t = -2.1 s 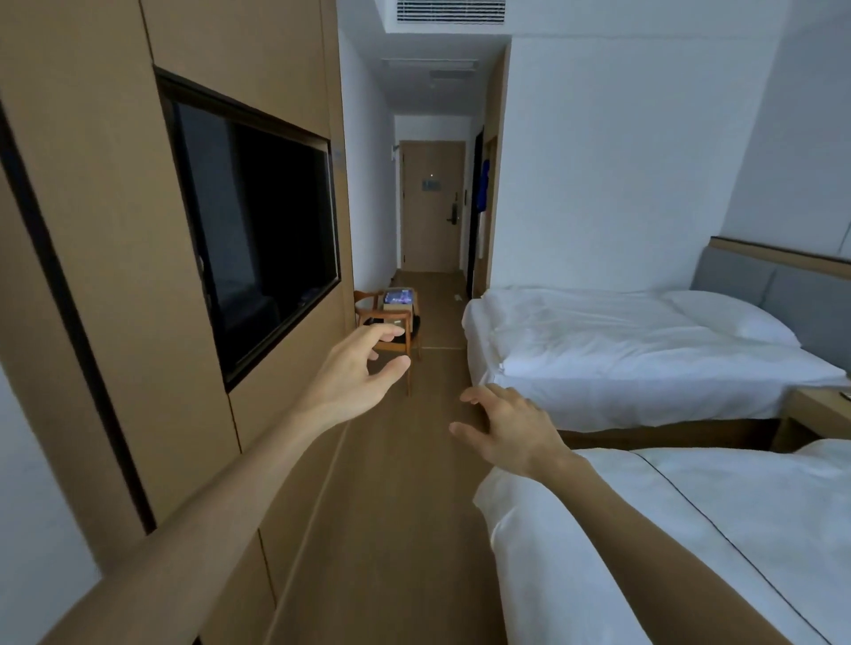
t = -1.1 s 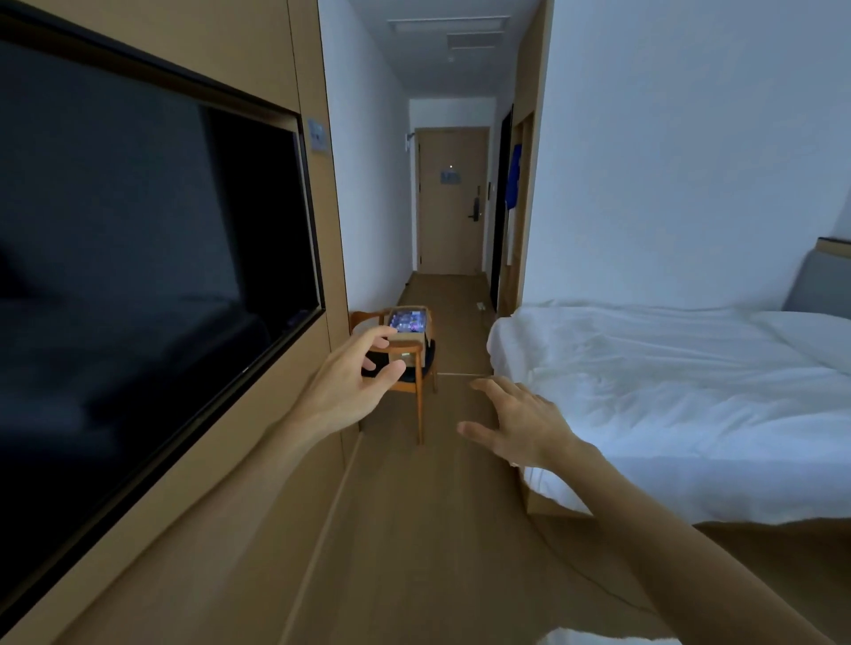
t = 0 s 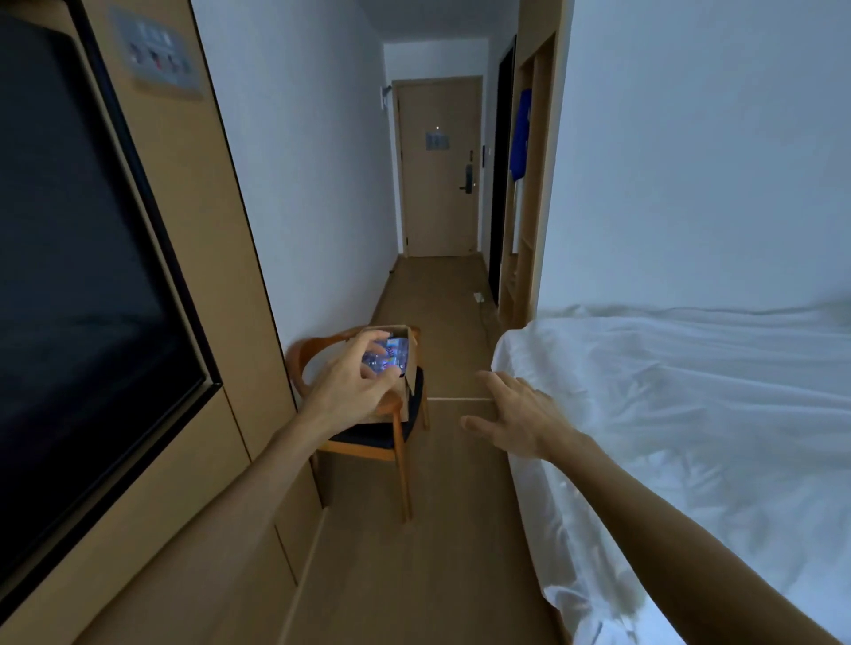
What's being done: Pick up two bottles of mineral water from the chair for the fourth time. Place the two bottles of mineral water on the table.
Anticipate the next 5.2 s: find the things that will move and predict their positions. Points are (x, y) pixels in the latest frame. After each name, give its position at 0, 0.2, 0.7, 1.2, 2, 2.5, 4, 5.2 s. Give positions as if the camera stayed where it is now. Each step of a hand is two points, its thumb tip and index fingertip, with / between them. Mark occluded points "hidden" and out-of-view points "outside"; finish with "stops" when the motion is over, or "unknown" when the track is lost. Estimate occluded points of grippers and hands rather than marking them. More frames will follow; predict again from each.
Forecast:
water bottle with pink lettering: hidden hidden (386, 358) (386, 358) (386, 358) (386, 358) (388, 346) (409, 290)
water bottle with blue barcode label: hidden hidden (389, 346) (389, 346) (389, 346) (389, 346) (389, 331) (373, 271)
left hand: (396, 364)/(390, 332) (406, 330)/(400, 306) (404, 285)/(398, 272) (395, 271)/(391, 268) (358, 297)/(357, 294) (351, 340)/(354, 345) (366, 335)/(369, 337) (390, 258)/(393, 267)
right hand: (459, 418)/(475, 371) (459, 376)/(469, 339) (442, 319)/(449, 300) (426, 294)/(428, 288) (387, 295)/(381, 293) (370, 325)/(367, 329) (368, 322)/(371, 319) (340, 261)/(339, 262)

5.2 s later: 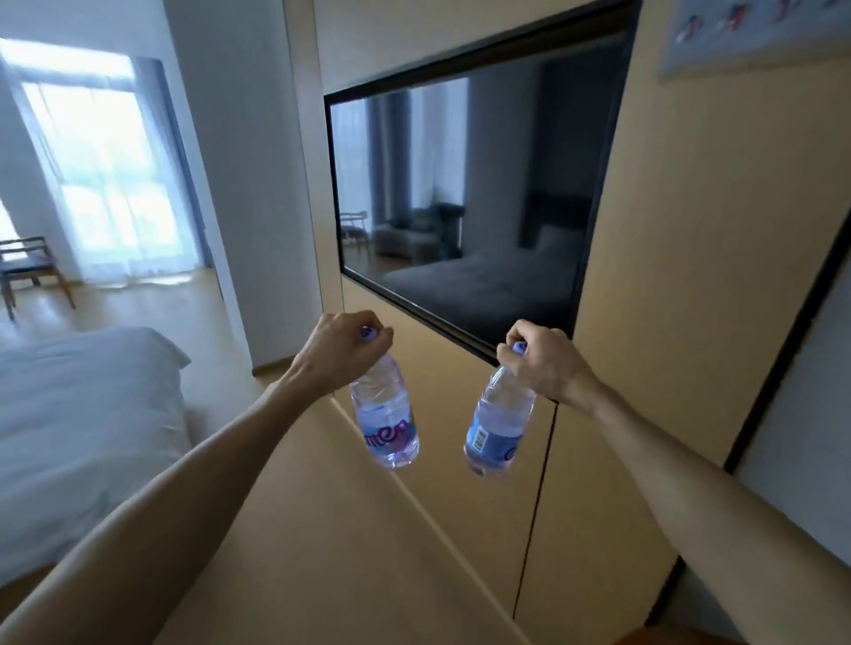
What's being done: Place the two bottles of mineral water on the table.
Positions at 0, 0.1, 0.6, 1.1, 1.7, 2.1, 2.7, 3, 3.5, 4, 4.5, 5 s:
water bottle with pink lettering: (383, 406) (346, 382) (275, 310) (239, 273) (191, 238) (176, 235) (163, 222) (154, 220) (141, 215) (131, 212) (117, 210) (118, 207)
water bottle with blue barcode label: (500, 415) (452, 385) (335, 293) (300, 252) (237, 232) (220, 226) (202, 212) (189, 215) (173, 209) (162, 206) (144, 205) (141, 201)
left hand: (386, 329)/(382, 342) (350, 304)/(345, 320) (270, 244)/(264, 256) (229, 215)/(224, 226) (179, 192)/(177, 199) (165, 194)/(162, 201) (152, 185)/(148, 192) (142, 188)/(142, 193) (132, 188)/(131, 193) (122, 187)/(122, 192) (109, 187)/(109, 192) (110, 186)/(109, 191)
right hand: (504, 349)/(520, 358) (460, 324)/(474, 333) (336, 244)/(346, 255) (292, 212)/(297, 219) (233, 202)/(238, 207) (213, 198)/(217, 203) (194, 189)/(198, 192) (182, 193)/(186, 197) (170, 191)/(173, 194) (156, 189)/(159, 191) (140, 191)/(143, 194) (139, 189)/(142, 190)

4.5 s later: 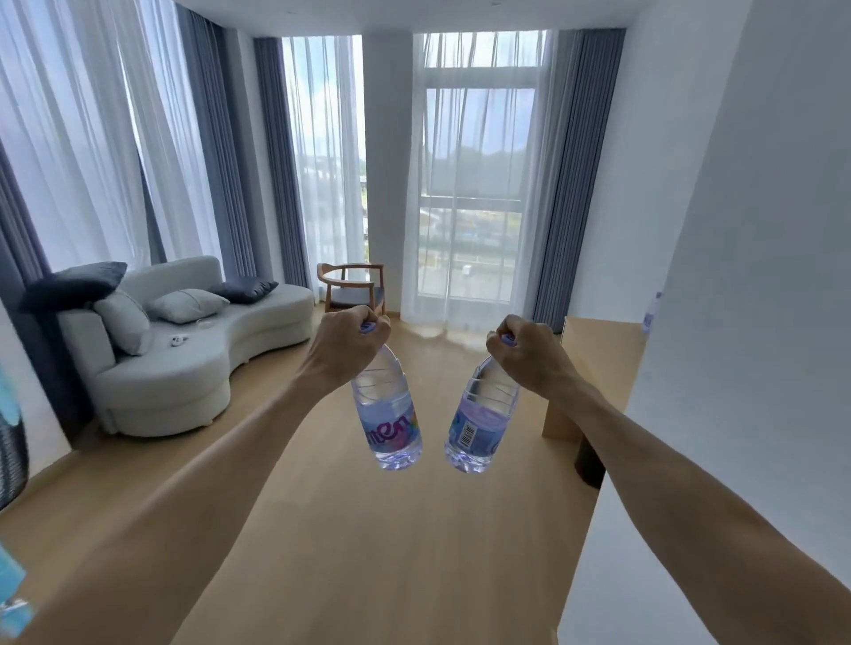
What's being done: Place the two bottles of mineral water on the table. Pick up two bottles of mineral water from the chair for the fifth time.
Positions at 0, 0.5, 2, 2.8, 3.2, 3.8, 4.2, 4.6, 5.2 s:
water bottle with pink lettering: (386, 403) (421, 316) (524, 255) (595, 272) (620, 284) (630, 292) (634, 303) (637, 306) (629, 291)
water bottle with blue barcode label: (483, 410) (484, 325) (552, 265) (613, 284) (630, 290) (637, 294) (642, 308) (641, 308) (639, 301)
left hand: (382, 318)/(376, 340) (421, 266)/(415, 281) (528, 238)/(522, 244) (605, 266)/(598, 268) (636, 285)/(630, 285) (641, 297)/(642, 295) (627, 311)/(641, 307) (629, 313)/(642, 310) (633, 294)/(639, 293)
right hand: (491, 337)/(498, 348) (491, 279)/(496, 287) (567, 249)/(568, 253) (632, 282)/(632, 282) (645, 293)/(647, 296) (642, 301)/(650, 301) (632, 318)/(650, 320) (633, 319)/(647, 318) (633, 310)/(653, 315)

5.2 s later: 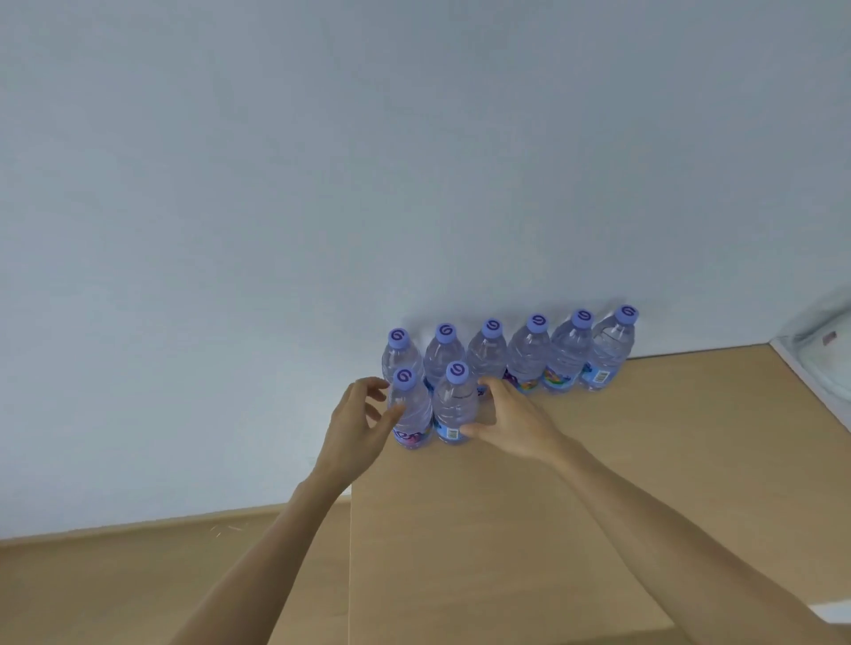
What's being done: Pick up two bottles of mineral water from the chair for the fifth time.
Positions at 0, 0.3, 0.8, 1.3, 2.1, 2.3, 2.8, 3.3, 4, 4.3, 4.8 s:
left hand: (403, 406)/(388, 388) (450, 379)/(442, 364) outside unknown
right hand: (461, 426)/(477, 382) (523, 425)/(540, 400) outside unknown

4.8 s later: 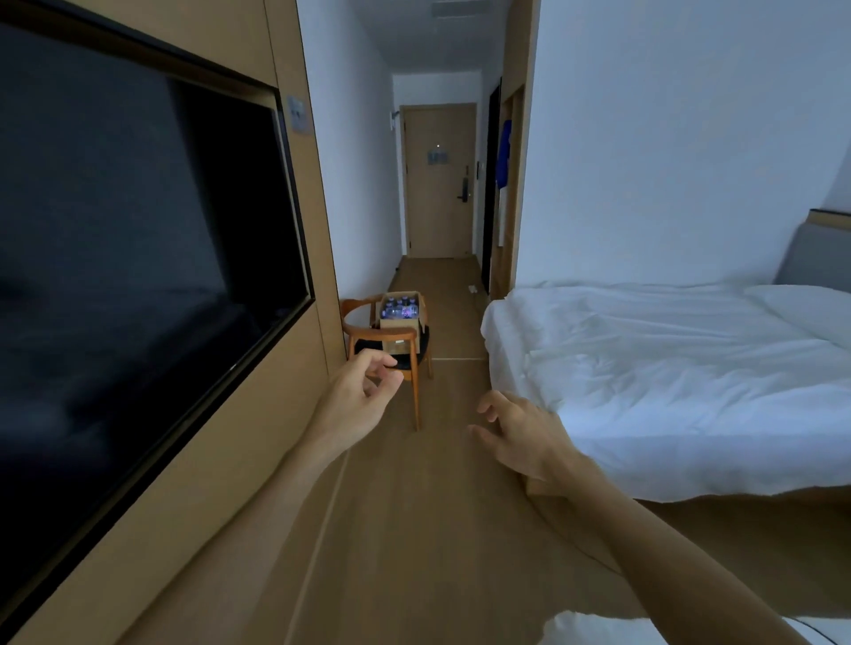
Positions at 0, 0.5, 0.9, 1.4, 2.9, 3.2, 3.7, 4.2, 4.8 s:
water bottle with rainbow label: (399, 314) (399, 314) (399, 314) (399, 314) (399, 314) (400, 314) (397, 310) (395, 288) (393, 282)
left hand: (399, 374)/(398, 366) (426, 298)/(425, 292) (430, 276)/(428, 269) (426, 258)/(424, 254) (390, 270)/(389, 268) (382, 279)/(382, 277) (378, 287)/(375, 290) (380, 276)/(382, 278) (380, 272)/(384, 270)
right hand: (470, 425)/(481, 409) (461, 331)/(470, 324) (460, 302)/(465, 292) (449, 280)/(452, 272) (411, 288)/(409, 290) (403, 303)/(399, 303) (400, 299)/(394, 302) (399, 283)/(390, 278) (403, 290)/(399, 292)

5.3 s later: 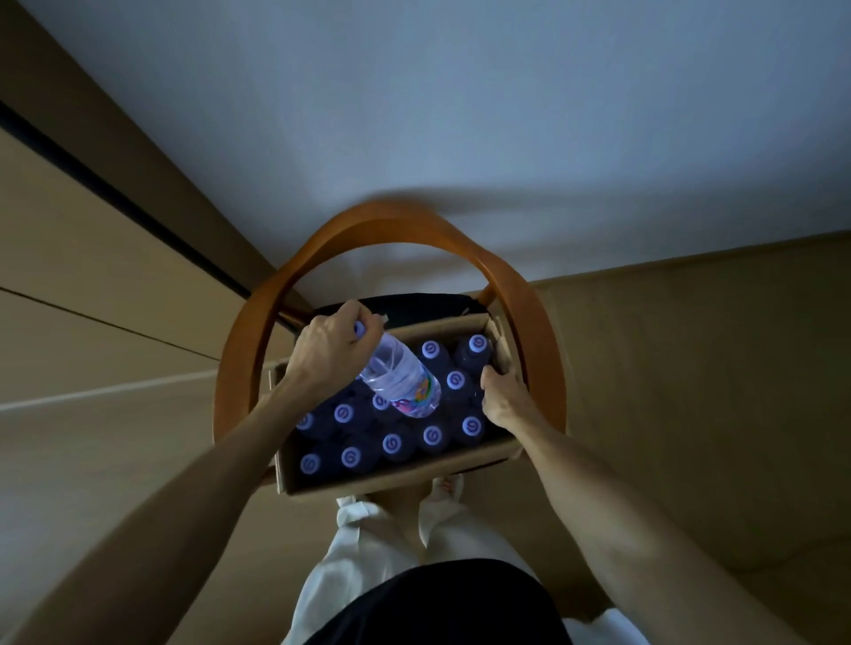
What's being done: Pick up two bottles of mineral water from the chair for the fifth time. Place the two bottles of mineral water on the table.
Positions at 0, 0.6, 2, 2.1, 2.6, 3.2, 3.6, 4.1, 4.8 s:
water bottle with blue barcode label: (481, 396) (488, 368) outside outside hidden hidden hidden hidden hidden
left hand: (372, 317)/(362, 333) (353, 309)/(339, 333) unknown
right hand: (492, 391)/(490, 374) (474, 333)/(488, 328) unknown

